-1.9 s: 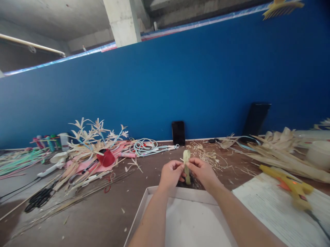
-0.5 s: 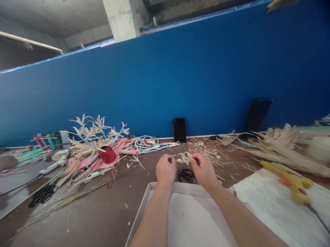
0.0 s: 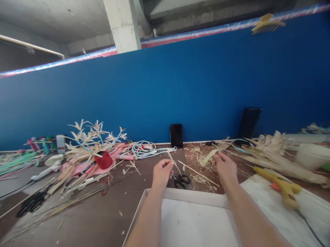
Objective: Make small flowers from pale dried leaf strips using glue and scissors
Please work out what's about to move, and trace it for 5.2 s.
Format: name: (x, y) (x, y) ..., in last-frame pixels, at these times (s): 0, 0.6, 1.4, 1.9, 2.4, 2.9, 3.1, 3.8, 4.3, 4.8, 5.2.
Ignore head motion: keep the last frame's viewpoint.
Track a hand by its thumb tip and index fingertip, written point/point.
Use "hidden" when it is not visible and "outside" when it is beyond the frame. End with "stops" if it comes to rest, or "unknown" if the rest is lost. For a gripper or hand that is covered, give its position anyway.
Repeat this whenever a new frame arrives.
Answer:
wide pale dried leaf strip: (194, 161) (208, 157) stops
thin pale dried leaf strip: (172, 159) (183, 170) (168, 153) (166, 156) (158, 157) (155, 158) (156, 158) (161, 157) (173, 151) (180, 151) (189, 163)
small black-handled scissors: (180, 180) (180, 180) (180, 180) (176, 181) (176, 167) (174, 175) (173, 175) (182, 168) (186, 178) (187, 181) (187, 181)
left hand: (173, 162)/(173, 162) (185, 168)/(183, 170) (171, 159)/(171, 159) (170, 159)/(168, 158) (163, 156)/(161, 158) (157, 157)/(157, 158) (158, 157)/(158, 158) (170, 159)/(167, 161) (175, 161)/(176, 160) (180, 164)/(181, 166) (186, 174)/(185, 180)

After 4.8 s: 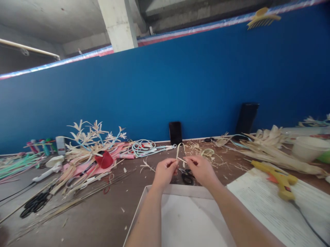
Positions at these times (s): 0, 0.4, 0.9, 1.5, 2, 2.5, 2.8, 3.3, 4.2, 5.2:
thin pale dried leaf strip: (179, 148) (188, 159) (187, 162) (189, 161) (185, 165) (186, 165) (180, 156) (180, 159) (181, 157) (183, 164)
left hand: (179, 161)/(180, 162) (186, 170)/(185, 175) (185, 171)/(185, 176) (184, 171)/(184, 171) (182, 166)/(185, 167) (185, 167)/(187, 168) (181, 163)/(181, 164) (181, 163)/(179, 165) (169, 157)/(169, 157) (171, 161)/(171, 159)
right hand: (187, 159)/(184, 161) (191, 153)/(186, 152) (192, 152)/(190, 151) (196, 150)/(196, 149) (194, 151)/(193, 149) (192, 153)/(189, 150) (187, 156)/(184, 155) (181, 162)/(182, 163) (193, 158)/(192, 159) (191, 156)/(192, 157)

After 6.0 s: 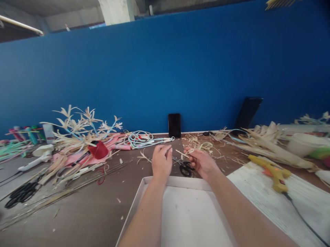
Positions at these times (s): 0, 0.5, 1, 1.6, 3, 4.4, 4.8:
left hand: (172, 150)/(173, 146) (183, 158)/(183, 161) (183, 162)/(184, 166) (184, 163)/(186, 165) (184, 163)/(185, 168) (182, 161)/(182, 166) (183, 164)/(184, 167)
right hand: (189, 151)/(187, 148) (189, 150)/(186, 149) (191, 148)/(188, 149) (190, 147)/(190, 152) (190, 147)/(193, 153) (188, 150)/(186, 151) (189, 148)/(190, 153)

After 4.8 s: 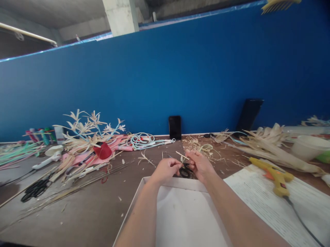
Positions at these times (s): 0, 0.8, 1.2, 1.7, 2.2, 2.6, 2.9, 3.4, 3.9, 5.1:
thin pale dried leaf strip: (183, 161) (183, 158) (184, 156) (187, 156) (183, 154) (181, 157) (184, 161) (178, 155) (181, 157) (165, 154)
left hand: (181, 165)/(183, 168) (176, 163)/(177, 168) (173, 160)/(175, 165) (168, 150)/(170, 149) (179, 159)/(181, 163) (180, 160)/(182, 164) (182, 164)/(184, 168) (176, 158)/(179, 160) (173, 157)/(176, 160) (167, 152)/(170, 153)
right hand: (187, 150)/(188, 155) (190, 148)/(191, 155) (194, 146)/(194, 155) (190, 147)/(190, 155) (191, 146)/(181, 149) (186, 151)/(183, 151) (188, 149)/(190, 158) (188, 149)/(181, 148) (190, 149)/(189, 149) (188, 148)/(188, 153)

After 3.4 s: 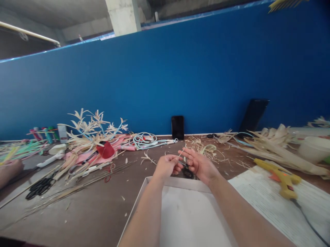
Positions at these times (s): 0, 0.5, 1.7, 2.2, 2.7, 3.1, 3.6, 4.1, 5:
thin pale dried leaf strip: (181, 155) (185, 157) (168, 154) (185, 153) (184, 160) (184, 158) (181, 156) (177, 156) (181, 157)
left hand: (179, 158)/(182, 160) (177, 158)/(180, 160) (170, 152)/(173, 153) (184, 160)/(185, 164) (182, 163)/(183, 166) (183, 163)/(184, 163) (178, 156)/(179, 157) (178, 155)/(177, 160) (179, 158)/(181, 159)
right hand: (192, 149)/(184, 148) (195, 149)/(193, 149) (192, 148)/(191, 153) (182, 155)/(182, 158) (186, 153)/(188, 158) (186, 159)/(187, 160) (184, 158)/(182, 157) (183, 158)/(177, 155) (183, 159)/(182, 154)

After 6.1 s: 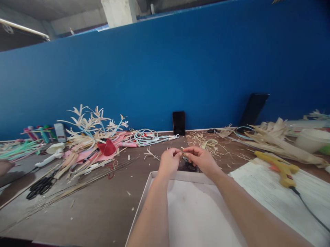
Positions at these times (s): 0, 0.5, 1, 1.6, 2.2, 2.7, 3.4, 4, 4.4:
thin pale dried leaf strip: (183, 152) (182, 154) (187, 152) (188, 152) (188, 151) (190, 152) (191, 152) (190, 152) (188, 151)
left hand: (181, 153)/(183, 154) (183, 153)/(184, 156) (185, 154)/(186, 156) (184, 152)/(184, 155) (188, 152)/(188, 151) (185, 153)/(187, 153) (188, 155)/(191, 157) (188, 154)/(191, 156) (187, 153)/(189, 154)
right hand: (185, 153)/(184, 151) (186, 154)/(183, 154) (192, 146)/(192, 149) (195, 144)/(196, 146) (190, 147)/(191, 149) (195, 145)/(198, 146) (194, 146)/(196, 148) (196, 144)/(194, 144) (192, 146)/(189, 146)

